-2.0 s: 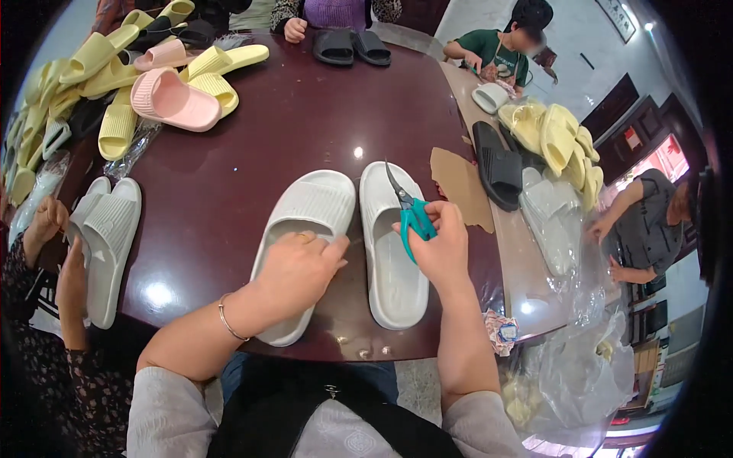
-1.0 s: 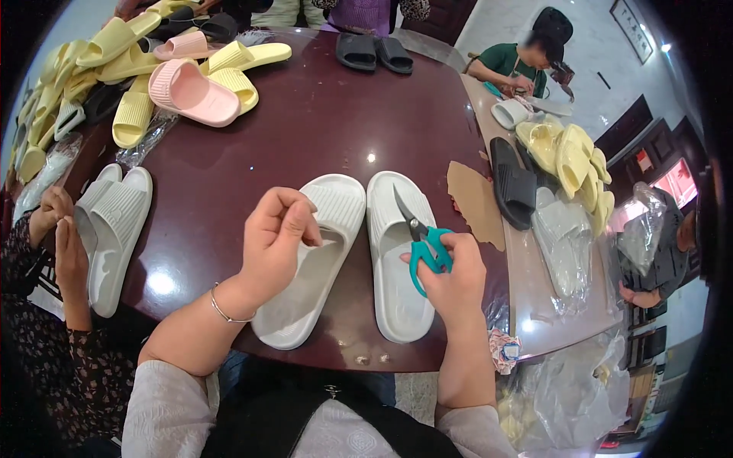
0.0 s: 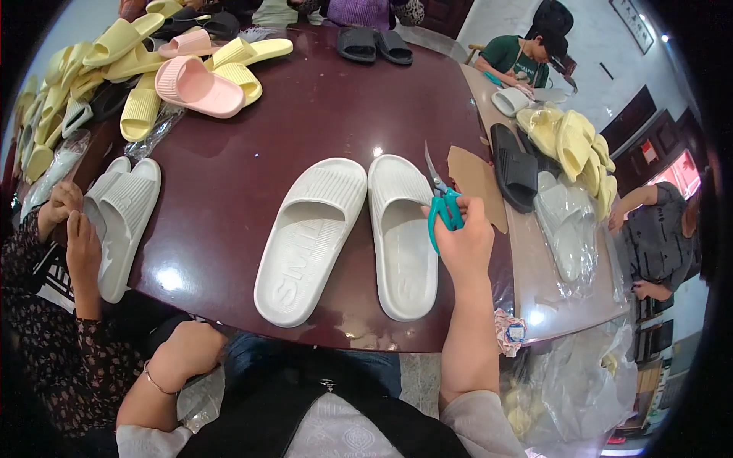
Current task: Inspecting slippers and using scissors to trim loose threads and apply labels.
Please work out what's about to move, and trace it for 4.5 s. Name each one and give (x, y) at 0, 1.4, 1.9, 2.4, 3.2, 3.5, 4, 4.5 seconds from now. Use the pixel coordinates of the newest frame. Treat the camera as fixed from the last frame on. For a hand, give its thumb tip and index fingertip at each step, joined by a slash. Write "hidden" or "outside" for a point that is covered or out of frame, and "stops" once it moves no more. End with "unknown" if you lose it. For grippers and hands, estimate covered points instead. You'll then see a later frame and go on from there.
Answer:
white slipper: (309, 238) (285, 186) (269, 190) (245, 180) (274, 121) (253, 99) (219, 142) (213, 138)
white slipper: (402, 237) (363, 207) (344, 204) (337, 207) (243, 72) (328, 170) (297, 197) (295, 189)
teal-handled scissors: (442, 199) (437, 228) (446, 239) stops
left hand: (228, 356)/(219, 352) (347, 194)/(339, 173) (311, 176)/(311, 164) (281, 147)/(284, 125) (214, 122)/(222, 103) (276, 160)/(284, 133) (265, 175)/(276, 157) (272, 161)/(269, 141)
right hand: (427, 210)/(456, 205) (441, 246)/(455, 224) (401, 214)/(415, 195) (347, 274)/(356, 248) (353, 272)/(354, 235) (361, 258)/(370, 217) (372, 239)/(387, 202) (336, 267)/(337, 247)

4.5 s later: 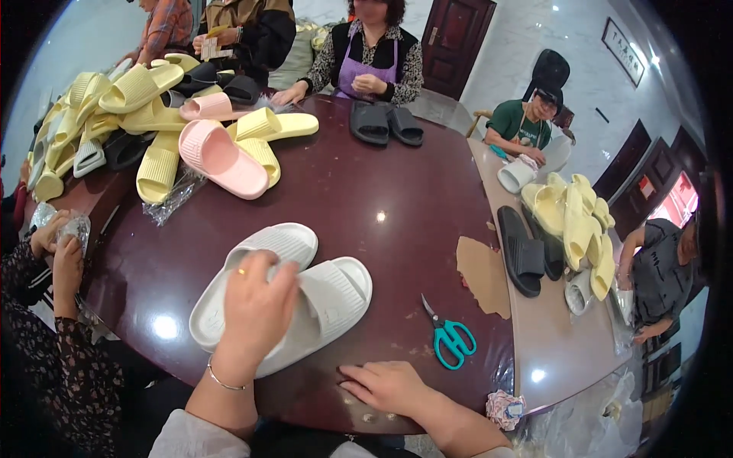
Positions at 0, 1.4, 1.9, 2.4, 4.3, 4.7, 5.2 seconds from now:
white slipper: (246, 281) (108, 260) stops
white slipper: (317, 311) (208, 286) (141, 290) stops
left hand: (298, 293)/(296, 276) (309, 299)/(301, 264) (335, 307)/(330, 291) (368, 354)/(367, 342) (100, 409)/(101, 398) (302, 455)/(302, 445) (432, 362)/(433, 359)
right hand: (355, 377)/(355, 361) (383, 373)/(384, 363) (389, 367)/(390, 359) (376, 379)/(381, 370) (369, 359)/(373, 353) (380, 384)/(381, 381) (394, 375)/(393, 371)

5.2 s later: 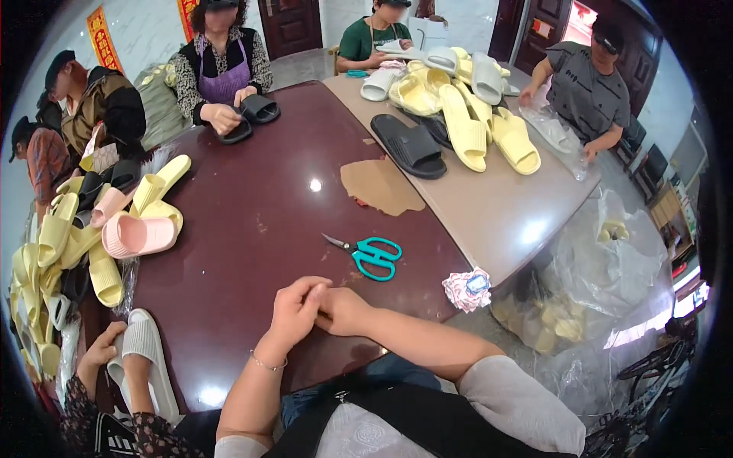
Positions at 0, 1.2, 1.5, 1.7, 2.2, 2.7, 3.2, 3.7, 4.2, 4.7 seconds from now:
teal-handled scissors: (366, 254) (366, 254) (366, 254) (366, 254) (366, 254) (366, 254) (358, 244) (359, 275) (336, 274) (341, 258)
black slipper: (408, 145) (372, 147) (316, 178) (281, 205) (275, 222) (251, 233) stops
black slipper: (435, 126) (413, 131) (374, 147) (340, 169) (311, 221) stops
left hand: (321, 287)/(326, 284) (302, 270)/(307, 266) (304, 266)/(307, 260) (309, 272)/(309, 270) (315, 276)/(314, 278) (319, 283)/(315, 269) (288, 270)/(278, 246) (285, 274)/(283, 269) (283, 273)/(281, 270) (292, 279)/(290, 275)
right hand: (313, 310)/(312, 307) (376, 166)/(379, 163) (317, 202)/(328, 192) (285, 237)/(286, 222) (307, 227)/(309, 211) (294, 242)/(289, 234) (350, 253)/(349, 244) (371, 281)/(368, 268) (343, 284)/(346, 269) (343, 271)/(353, 258)

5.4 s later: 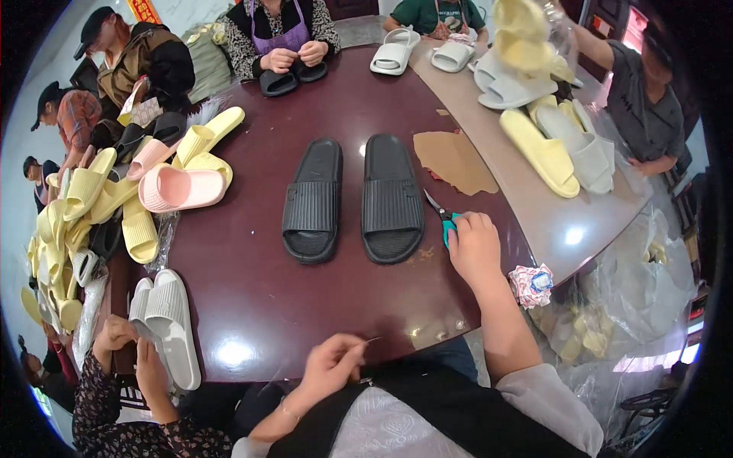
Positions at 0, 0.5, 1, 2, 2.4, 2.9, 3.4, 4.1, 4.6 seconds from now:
black slipper: (313, 200) (313, 200) (316, 211) (348, 292) (313, 209) (311, 204) (307, 201) stops
black slipper: (392, 198) (376, 195) (371, 201) (361, 224) (282, 261) (281, 253) (277, 260) (277, 259) (275, 271)
left hand: (361, 350)/(367, 348) (330, 402)/(337, 390) (317, 210)/(301, 185) (325, 256)/(334, 233) (273, 238)/(299, 213) (281, 236)/(307, 215) (276, 234)/(302, 212) (278, 229)/(305, 206) (286, 232)/(312, 218)
right hand: (450, 234)/(459, 211) (398, 237)/(399, 201) (414, 229)/(408, 204) (429, 190)/(425, 182) (384, 234)/(383, 224) (371, 246)/(370, 236) (372, 251)/(368, 241) (374, 246)/(372, 239) (377, 242)/(375, 234)

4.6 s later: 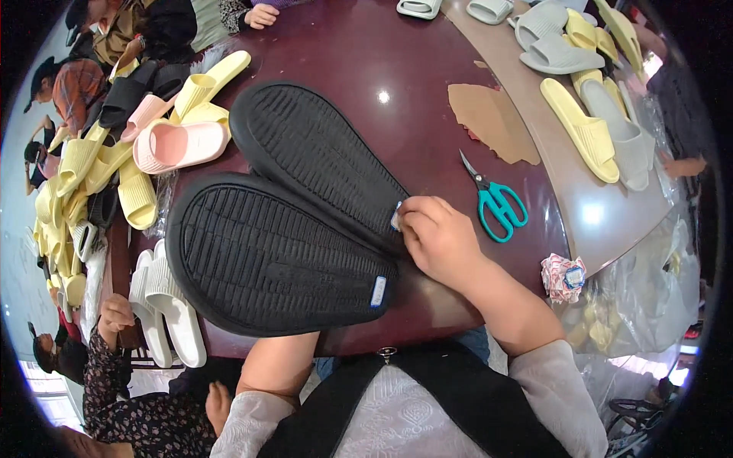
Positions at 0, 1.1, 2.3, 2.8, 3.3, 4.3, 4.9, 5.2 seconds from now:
black slipper: (318, 159) hidden hidden hidden (320, 172) (321, 177) (341, 176) (329, 190)
black slipper: (278, 255) hidden hidden hidden (283, 240) (285, 242) (283, 245) (274, 251)
blue-edged white sticker: (397, 216) (397, 217) (400, 218) (400, 211) (397, 213) (403, 210) (409, 269) (380, 306)
blue-edged white sticker: (378, 291) hidden hidden hidden (373, 284) (372, 285) (389, 300) (377, 307)
right hand: (409, 228)/(408, 220) (404, 227)/(407, 224) (404, 230)/(412, 223) (402, 227)/(409, 222) (412, 215)/(418, 209) (410, 209)/(416, 210) (423, 279)/(433, 281) (394, 315)/(396, 320)

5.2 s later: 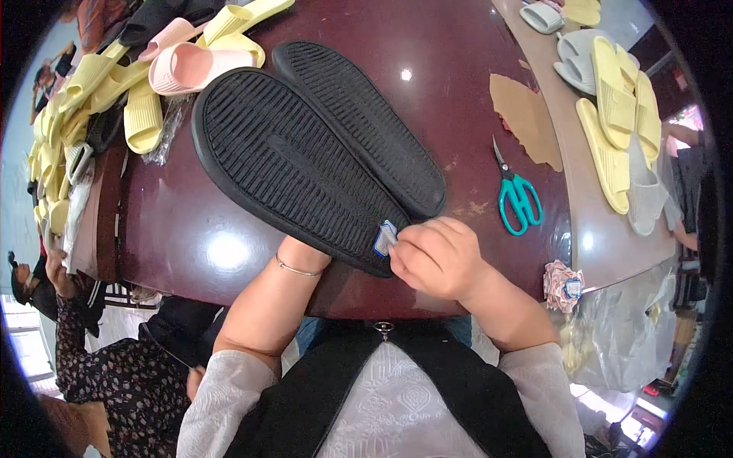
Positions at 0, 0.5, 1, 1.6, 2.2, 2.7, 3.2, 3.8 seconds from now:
black slipper: (362, 124) (314, 146) (430, 105) (349, 123) (359, 118) (358, 117) (357, 117) hidden
black slipper: (298, 169) (266, 185) (370, 129) (285, 157) (297, 156) (299, 154) (298, 154) hidden
blue-edged white sticker: (389, 235) (329, 242) (424, 199) (372, 203) (372, 209) (372, 202) (377, 201) hidden
blue-edged white sticker: (384, 239) (331, 242) (423, 200) (372, 204) (371, 210) (371, 203) (377, 202) hidden
left hand: (316, 154)/(350, 133) (280, 171)/(312, 150) (394, 116)/(430, 105) (343, 170)/(349, 147) (322, 163)/(347, 145) (318, 161)/(349, 142) (319, 164)/(343, 145) unknown
right hand: (400, 248)/(404, 249) (340, 257)/(335, 250) (427, 219)/(428, 211) (373, 233)/(373, 218) (371, 228)/(381, 212) (371, 218)/(380, 211) (381, 216)/(391, 205) (385, 210)/(392, 204)

